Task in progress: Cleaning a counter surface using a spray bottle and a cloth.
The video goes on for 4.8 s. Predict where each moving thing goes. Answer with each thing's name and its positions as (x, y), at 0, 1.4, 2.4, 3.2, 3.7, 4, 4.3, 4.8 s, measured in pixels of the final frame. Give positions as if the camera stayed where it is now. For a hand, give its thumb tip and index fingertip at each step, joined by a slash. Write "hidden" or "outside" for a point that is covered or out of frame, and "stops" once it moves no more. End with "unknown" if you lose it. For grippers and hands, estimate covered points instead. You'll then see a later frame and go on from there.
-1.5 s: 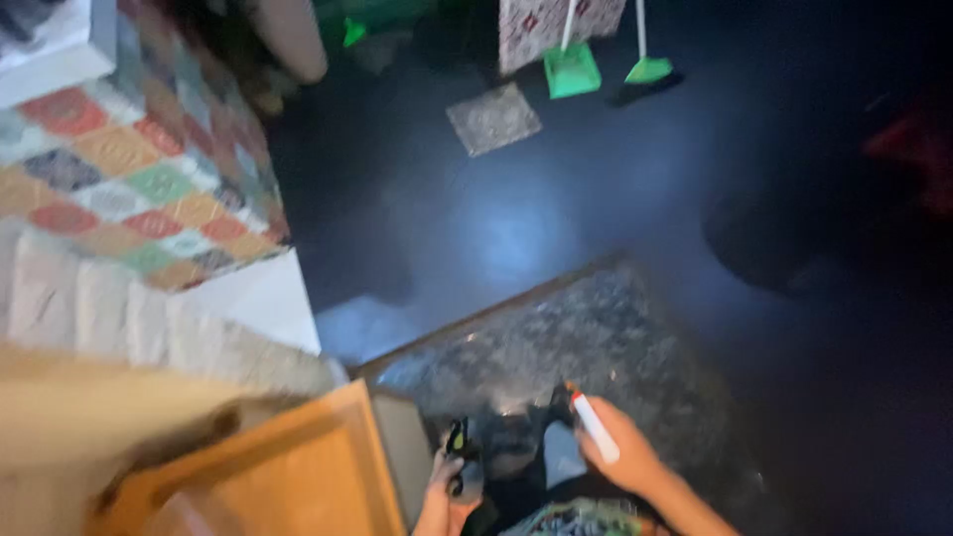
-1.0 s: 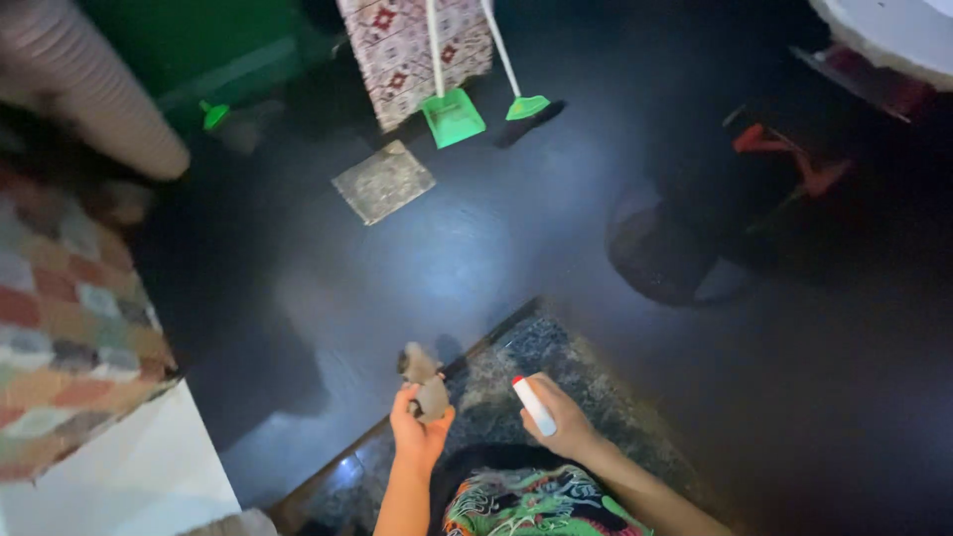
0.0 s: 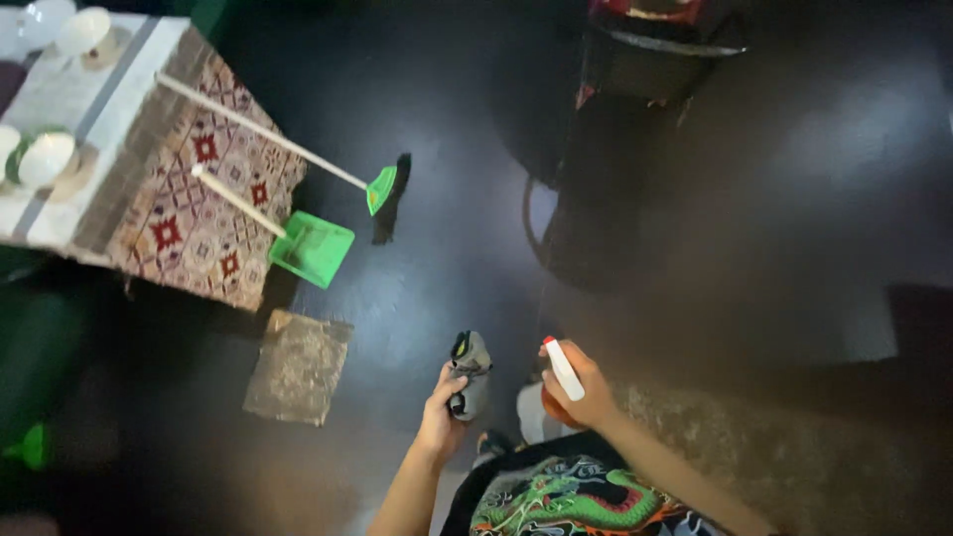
orange spray bottle with white trigger head: (561, 381) (518, 168) (498, 64) outside outside outside outside outside
gray and yellow cloth with black trim: (469, 374) (463, 159) (465, 65) outside outside outside outside outside
left hand: (459, 380)/(468, 356) (456, 150)/(460, 151) (465, 61)/(471, 65) outside outside outside outside outside
right hand: (545, 374)/(543, 354) (510, 156)/(520, 134) (482, 59)/(490, 41) outside outside outside outside outside

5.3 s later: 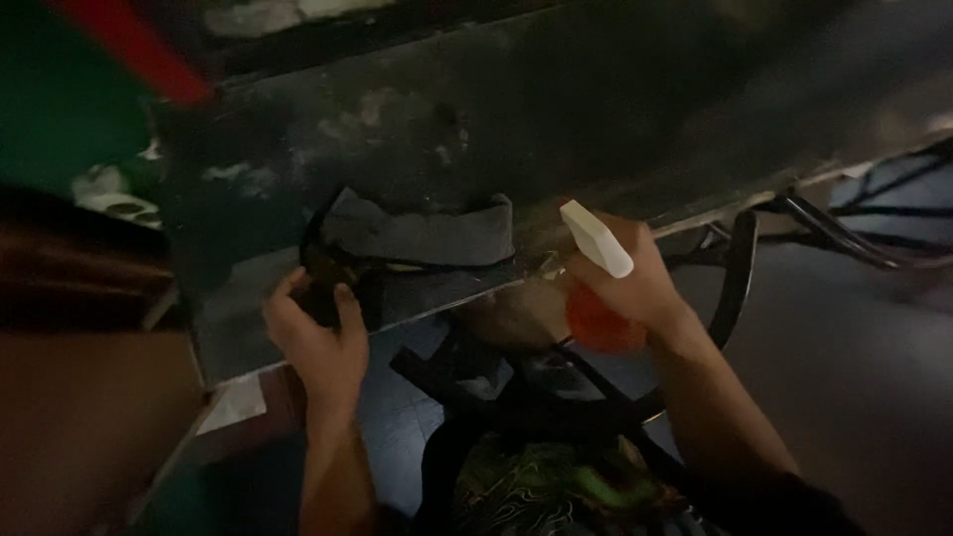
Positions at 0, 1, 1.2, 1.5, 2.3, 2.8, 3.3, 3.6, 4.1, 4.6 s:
orange spray bottle with white trigger head: (603, 290) (594, 306) (595, 312) (599, 308) (641, 249) (684, 242) (749, 161) (679, 84) (675, 69) (678, 71)
gray and yellow cloth with black trim: (412, 250) (414, 248) (415, 246) (416, 244) (481, 221) (533, 204) (588, 215) (538, 184) (523, 138) (471, 91)
left hand: (341, 285)/(297, 272) (360, 281)/(344, 274) (355, 279)/(340, 273) (361, 278)/(346, 270) (550, 236)/(537, 199) (521, 208)/(520, 192) (617, 201)/(582, 163) (582, 161)/(546, 129) (553, 160)/(520, 104) (481, 127)/(472, 77)
right hand: (566, 264)/(567, 234) (577, 280)/(576, 265) (590, 287)/(586, 262) (582, 282)/(592, 252) (655, 214)/(671, 170) (674, 210)/(656, 191) (802, 129)/(800, 84) (685, 64)/(732, 14) (673, 96)/outside (494, 99)/(495, 44)

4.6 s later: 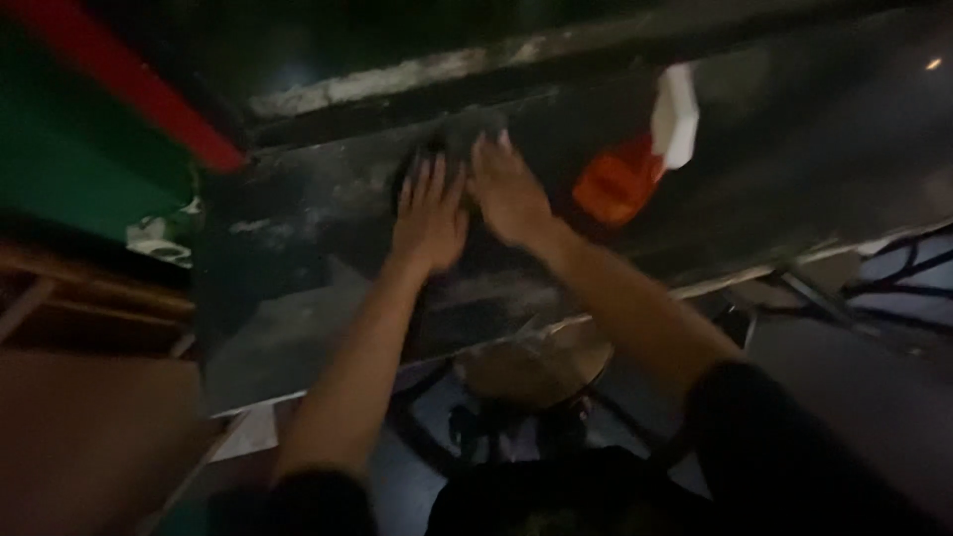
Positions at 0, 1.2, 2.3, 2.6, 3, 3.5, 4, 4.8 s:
gray and yellow cloth with black trim: (454, 176) (427, 274) (285, 348) (302, 209) (416, 296) (461, 215) (451, 184) (390, 229)
left hand: (463, 206)/(458, 164) (450, 288)/(438, 256) (291, 378)/(285, 335) (311, 239)/(299, 204) (419, 328)/(417, 295) (465, 255)/(459, 256) (459, 222)/(449, 217) (385, 278)/(386, 282)
right hand: (472, 183)/(476, 139) (449, 319)/(443, 248) (342, 370)/(305, 326) (330, 224)/(325, 183) (465, 322)/(447, 280) (484, 260)/(485, 209) (473, 233)/(476, 180) (421, 283)/(414, 233)

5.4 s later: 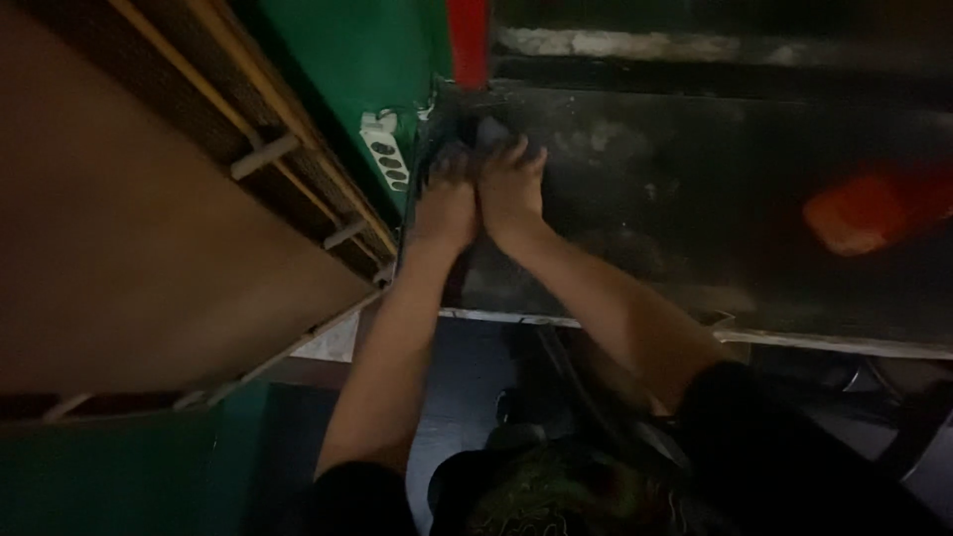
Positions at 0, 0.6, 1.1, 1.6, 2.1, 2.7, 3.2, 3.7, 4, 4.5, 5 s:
gray and yellow cloth with black trim: (476, 152) (523, 144) (711, 231) (704, 266) (693, 232) (676, 258) (622, 170) (670, 163) (659, 244) (698, 183) (709, 163)
left hand: (461, 194)/(461, 149) (508, 179)/(516, 146) (690, 272)/(702, 229) (692, 320)/(698, 272) (680, 276)/(683, 235) (680, 305)/(672, 265) (638, 209)/(629, 180) (682, 197)/(679, 168) (651, 288)/(650, 247) (693, 226)/(692, 193) (713, 219)/(707, 163)
right hand: (497, 206)/(492, 149) (553, 188)/(550, 137) (733, 276)/(750, 227) (725, 311)/(733, 262) (711, 284)/(728, 226) (722, 304)/(714, 252) (639, 224)/(657, 165) (681, 201)/(705, 158) (667, 287)/(697, 246) (703, 234)/(730, 180) (723, 224)/(738, 163)

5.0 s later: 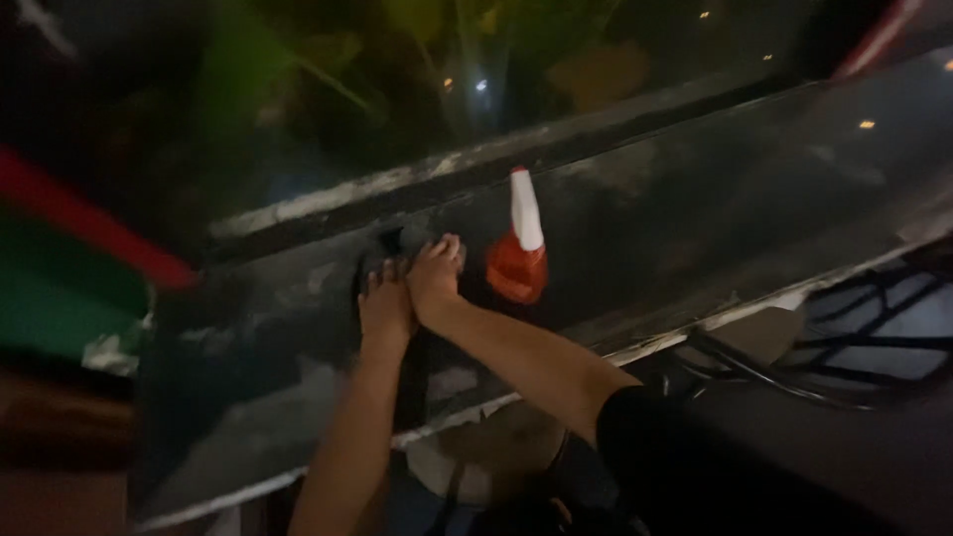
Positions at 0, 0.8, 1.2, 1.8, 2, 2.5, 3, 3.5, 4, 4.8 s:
orange spray bottle with white trigger head: (518, 250) (518, 250) (518, 250) (518, 250) (518, 250) (518, 250) (518, 250) (518, 250) (534, 261) (660, 328)
gray and yellow cloth with black trim: (401, 258) (392, 280) (356, 289) (318, 363) (285, 299) (240, 396) (265, 380) (368, 324) (419, 341) (428, 342)
left hand: (426, 299)/(400, 258) (425, 335)/(397, 296) (366, 317)/(346, 281) (332, 414)/(326, 363) (296, 325)/(282, 287) (270, 436)/(251, 388) (313, 432)/(277, 370) (378, 350)/(363, 311) (440, 367)/(410, 332) (450, 366)/(418, 334)
right hand: (442, 299)/(426, 248) (430, 313)/(418, 267) (382, 313)/(371, 269) (350, 403)/(348, 357) (299, 321)/(296, 281) (262, 436)/(256, 387) (294, 430)/(287, 381) (455, 341)/(464, 322) (523, 263)/(511, 206) (629, 310)/(605, 272)

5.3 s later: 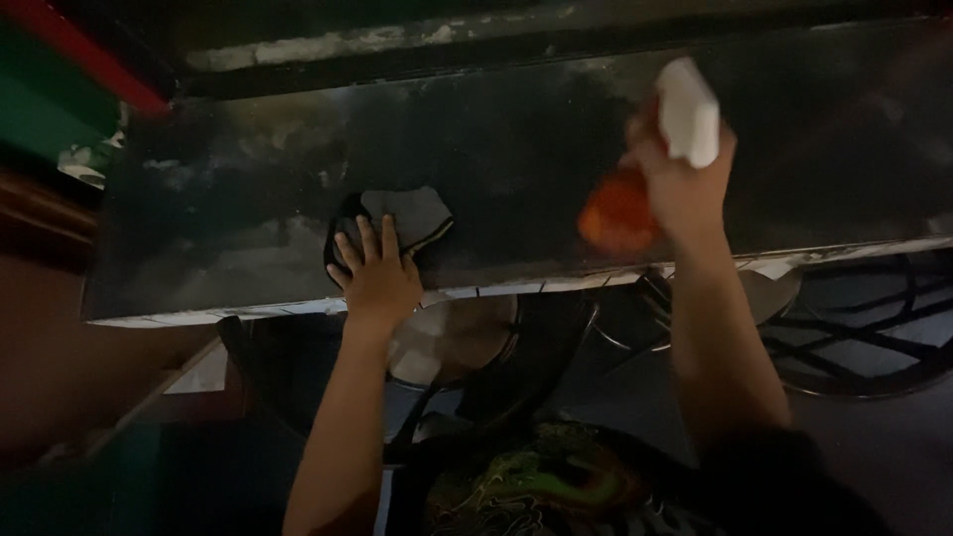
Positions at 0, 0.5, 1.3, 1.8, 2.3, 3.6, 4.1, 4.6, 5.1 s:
orange spray bottle with white trigger head: (643, 176) (639, 122) (652, 136) stops
gray and yellow cloth with black trim: (390, 228) (395, 226) (485, 219) (472, 178) (430, 117) (161, 192) (144, 174) (380, 228) (478, 208)
left hand: (410, 254)/(383, 216) (413, 252)/(393, 213) (498, 284)/(491, 214) (492, 234)/(474, 176) (444, 180)/(429, 121) (184, 252)/(169, 193) (175, 233)/(143, 183) (390, 307)/(396, 223) (487, 285)/(490, 208)
right hand: (636, 123)/(651, 92) (622, 87)/(697, 27) (513, 248)/(508, 202) (495, 227)/(485, 171) (451, 169)/(435, 111) (185, 238)/(159, 186) (181, 213)/(164, 183) (395, 263)/(391, 213) (492, 257)/(482, 201)

